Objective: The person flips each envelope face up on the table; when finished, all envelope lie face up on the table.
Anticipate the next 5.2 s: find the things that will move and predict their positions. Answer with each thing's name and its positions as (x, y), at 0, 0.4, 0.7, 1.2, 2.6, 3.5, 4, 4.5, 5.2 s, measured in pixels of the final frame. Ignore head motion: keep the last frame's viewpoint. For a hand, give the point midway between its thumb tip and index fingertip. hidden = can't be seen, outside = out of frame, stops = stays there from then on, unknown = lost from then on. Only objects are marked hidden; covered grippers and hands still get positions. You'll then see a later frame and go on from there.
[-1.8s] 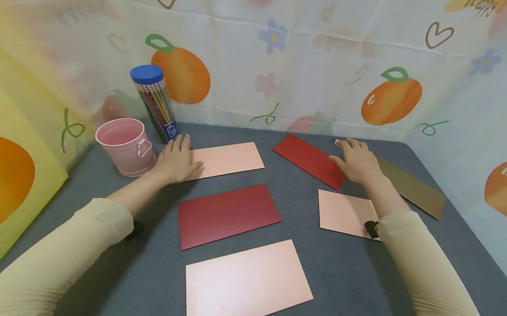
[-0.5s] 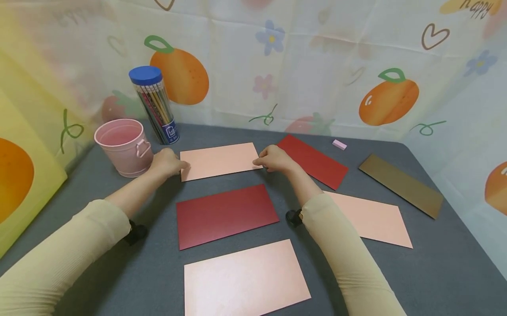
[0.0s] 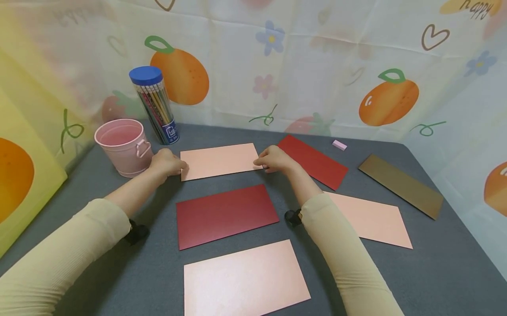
pink envelope: (220, 162) (222, 162) (225, 161) (232, 155) (234, 143) (234, 141) (232, 143) stops
left hand: (179, 170) (182, 166) (184, 164) (190, 155) (192, 144) (188, 135) (188, 139) (189, 141) (187, 145)
right hand: (251, 161) (256, 165) (260, 162) (265, 156) (268, 149) (269, 145) (265, 142) (264, 143) (261, 146)

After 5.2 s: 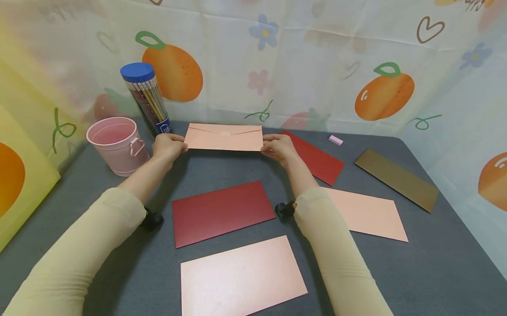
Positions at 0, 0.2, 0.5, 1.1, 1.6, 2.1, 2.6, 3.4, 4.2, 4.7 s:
dark red envelope: (223, 213) (223, 213) (223, 213) (223, 213) (223, 213) (223, 213) (223, 213) (223, 213) (223, 210) (229, 200)
left hand: (182, 143) (180, 143) (181, 143) (181, 146) (184, 141) (212, 153) (224, 177) (223, 195) (221, 196) (219, 187)
right hand: (257, 142) (256, 143) (256, 144) (256, 142) (257, 142) (253, 152) (255, 168) (254, 187) (256, 187) (261, 176)

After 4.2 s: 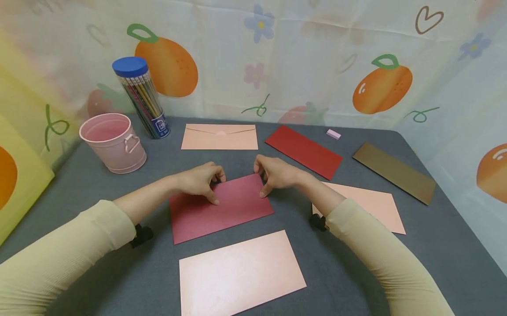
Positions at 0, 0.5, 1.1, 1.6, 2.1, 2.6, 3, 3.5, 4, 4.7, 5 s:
dark red envelope: (221, 206) (227, 196) (248, 171) (249, 161) (249, 154) (246, 147) (245, 141) (243, 147) (238, 156) (220, 166) (218, 167)
left hand: (218, 193) (216, 183) (204, 160) (203, 158) (202, 152) (201, 145) (198, 141) (198, 147) (195, 146) (178, 158) (177, 161)
right hand: (253, 183) (258, 172) (279, 156) (284, 149) (285, 142) (287, 136) (286, 131) (279, 142) (273, 148) (258, 158) (256, 158)

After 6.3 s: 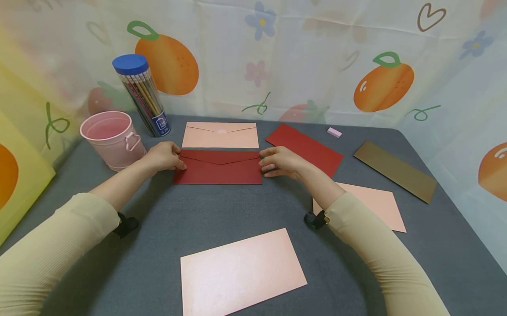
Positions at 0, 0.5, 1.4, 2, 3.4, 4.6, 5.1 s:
pink envelope: (240, 270) (240, 270) (240, 270) (240, 270) (249, 239) (264, 170) (261, 155)
left hand: (179, 159) (199, 152) (244, 217) (240, 239) (230, 216) (215, 165) (213, 151)
right hand: (255, 158) (256, 154) (265, 192) (275, 233) (283, 207) (304, 162) (303, 158)

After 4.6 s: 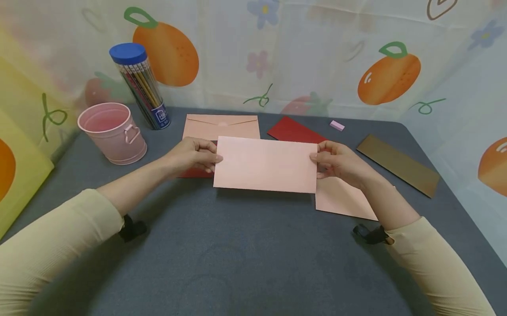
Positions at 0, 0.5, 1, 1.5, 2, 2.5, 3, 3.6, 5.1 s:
pink envelope: (266, 164) (264, 149) (265, 142) (259, 155) (248, 172) (227, 193) (217, 202) (216, 204) (209, 206)
left hand: (216, 159) (214, 144) (210, 139) (211, 143) (211, 153) (199, 174) (189, 184) (190, 186) (261, 121)
right hand: (307, 156) (306, 152) (307, 142) (300, 145) (285, 157) (269, 172) (263, 183) (262, 186) (293, 137)

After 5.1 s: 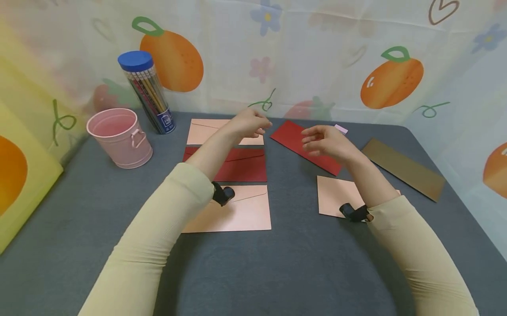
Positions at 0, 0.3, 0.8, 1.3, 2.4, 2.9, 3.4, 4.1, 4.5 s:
red envelope: (303, 146) (303, 146) (303, 146) (303, 146) (317, 146) (326, 147) (332, 145) (319, 123) (321, 119)
left hand: (265, 125) (281, 120) (292, 142) (290, 148) (290, 150) (289, 145) (284, 136) (271, 121) (270, 116)
right hand: (296, 140) (308, 131) (318, 133) (318, 141) (322, 135) (323, 136) (325, 136) (341, 132) (345, 126)

